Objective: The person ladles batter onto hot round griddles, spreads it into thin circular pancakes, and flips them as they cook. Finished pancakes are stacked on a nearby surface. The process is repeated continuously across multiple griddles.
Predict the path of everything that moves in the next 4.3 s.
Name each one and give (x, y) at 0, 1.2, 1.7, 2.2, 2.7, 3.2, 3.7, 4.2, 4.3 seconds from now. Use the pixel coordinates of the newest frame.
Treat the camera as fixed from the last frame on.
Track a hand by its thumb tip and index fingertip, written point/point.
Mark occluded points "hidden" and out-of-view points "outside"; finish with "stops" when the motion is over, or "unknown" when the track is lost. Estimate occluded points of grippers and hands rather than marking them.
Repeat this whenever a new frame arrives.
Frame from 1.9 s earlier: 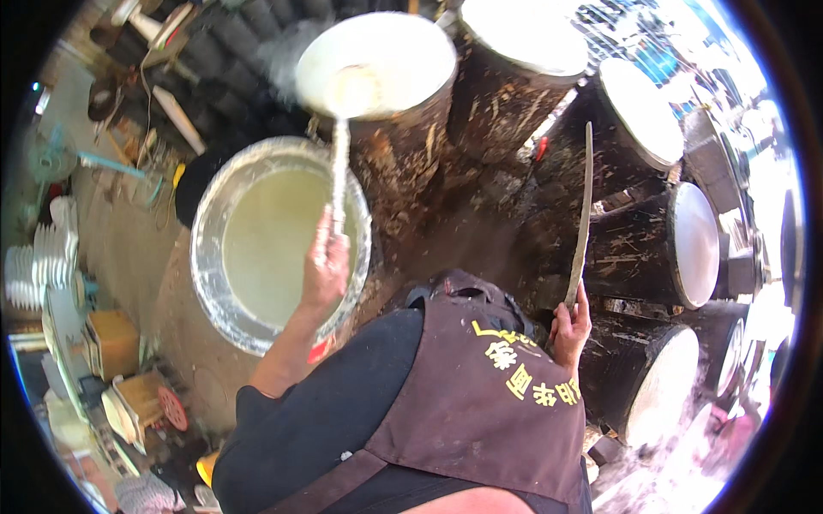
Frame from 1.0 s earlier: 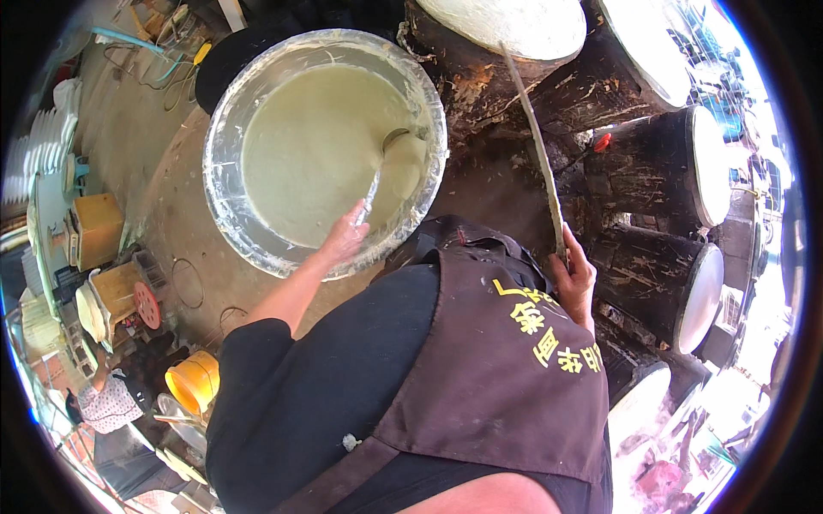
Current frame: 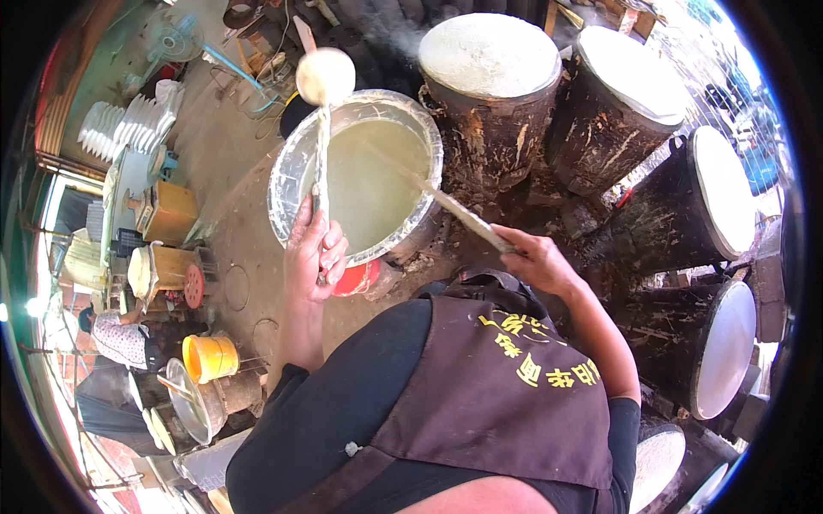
long-handled metal ladle: (323, 139) (748, 347) (735, 385) hidden (783, 230) hidden hidden hidden hidden
long flat spreading stick: (446, 202) (710, 407) (693, 420) (697, 403) (703, 402) (725, 379) (732, 367) (718, 391) (728, 385)
left hand: (321, 214)/(319, 186) (732, 323)/(731, 324) (730, 347)/(736, 357) (777, 299)/(777, 305) (754, 179)/(755, 201) (745, 146)/(749, 168) (742, 140)/(747, 161) (746, 164)/(748, 182) (745, 168)/(746, 185)
right hand: (509, 258)/(498, 225) (656, 432)/(676, 434) (650, 428)/(666, 435) (662, 392)/(673, 407) (678, 386)/(686, 399) (701, 371)/(707, 382) (706, 371)/(715, 375) (706, 388)/(718, 388) (706, 390)/(717, 387)

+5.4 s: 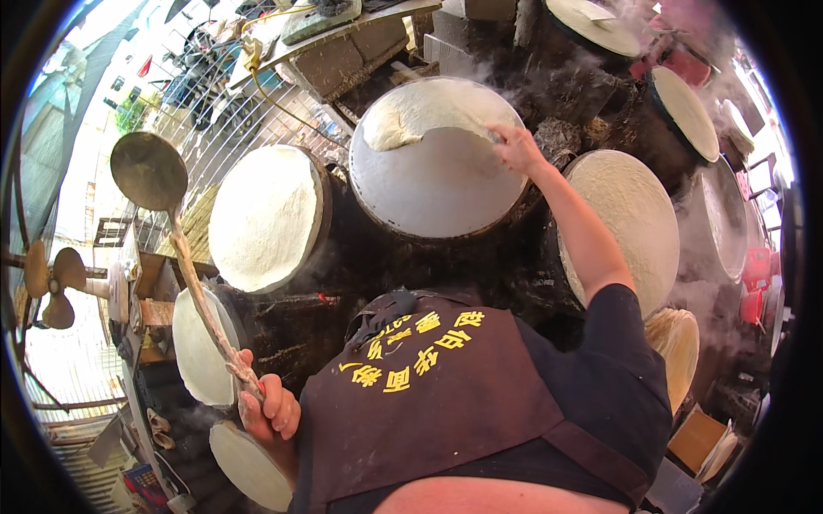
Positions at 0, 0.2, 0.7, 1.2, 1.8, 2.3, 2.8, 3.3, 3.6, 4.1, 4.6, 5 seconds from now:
long-handled metal ladle: (181, 244) (188, 245) (194, 249) (193, 245) (200, 247) (220, 199) (250, 226) (269, 227) (295, 217) (324, 199) (323, 197) (356, 191)
long flat spreading stick: (478, 128) (417, 148) (424, 152) (428, 134) (448, 178) (379, 206) (455, 230) (470, 225) (472, 236) (489, 191) (501, 174) (494, 139)
left hand: (237, 394)/(242, 348) (242, 398)/(246, 350) (248, 404)/(253, 356) (251, 403)/(255, 355) (257, 392)/(261, 347) (228, 350)/(247, 309) (226, 344)/(251, 314) (238, 353)/(267, 320) (256, 350)/(283, 315) (269, 342)/(301, 309) (269, 335)/(300, 306) (285, 330)/(318, 301)
right hand: (495, 153)/(478, 131) (473, 168)/(452, 152) (493, 153)/(475, 144) (510, 145)/(491, 138) (531, 170)/(518, 167) (420, 275)/(420, 242) (471, 310)/(478, 281) (492, 293)/(498, 267) (500, 281)/(501, 254) (516, 247)/(515, 220) (504, 230)/(515, 201) (508, 191)/(514, 163)

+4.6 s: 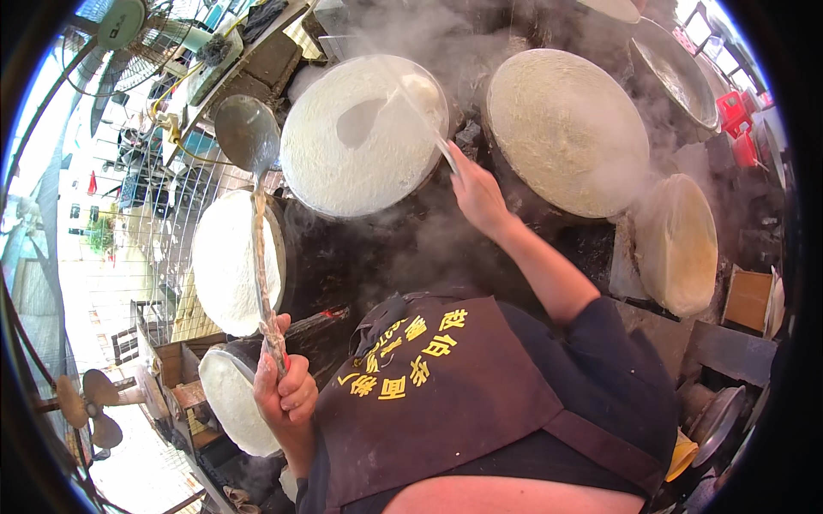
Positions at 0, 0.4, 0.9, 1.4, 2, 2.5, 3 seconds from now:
long-handled metal ladle: (259, 212) (282, 194) (267, 220) (275, 250) (301, 244) (309, 176) (336, 217)
long flat spreading stick: (426, 122) (406, 94) (432, 94) (403, 126) (385, 142) (445, 184) (426, 207)
left hand: (258, 354)/(280, 318) (267, 343)/(291, 307) (263, 351)/(284, 314) (278, 361)/(297, 328) (298, 315)/(316, 295) (329, 227)/(323, 215) (335, 271)/(348, 260)
right hand: (454, 173)/(451, 141) (442, 134)/(437, 107) (449, 151)/(444, 122) (425, 156)/(416, 131) (457, 163)/(434, 144) (461, 230)/(454, 195) (467, 250)/(456, 219)

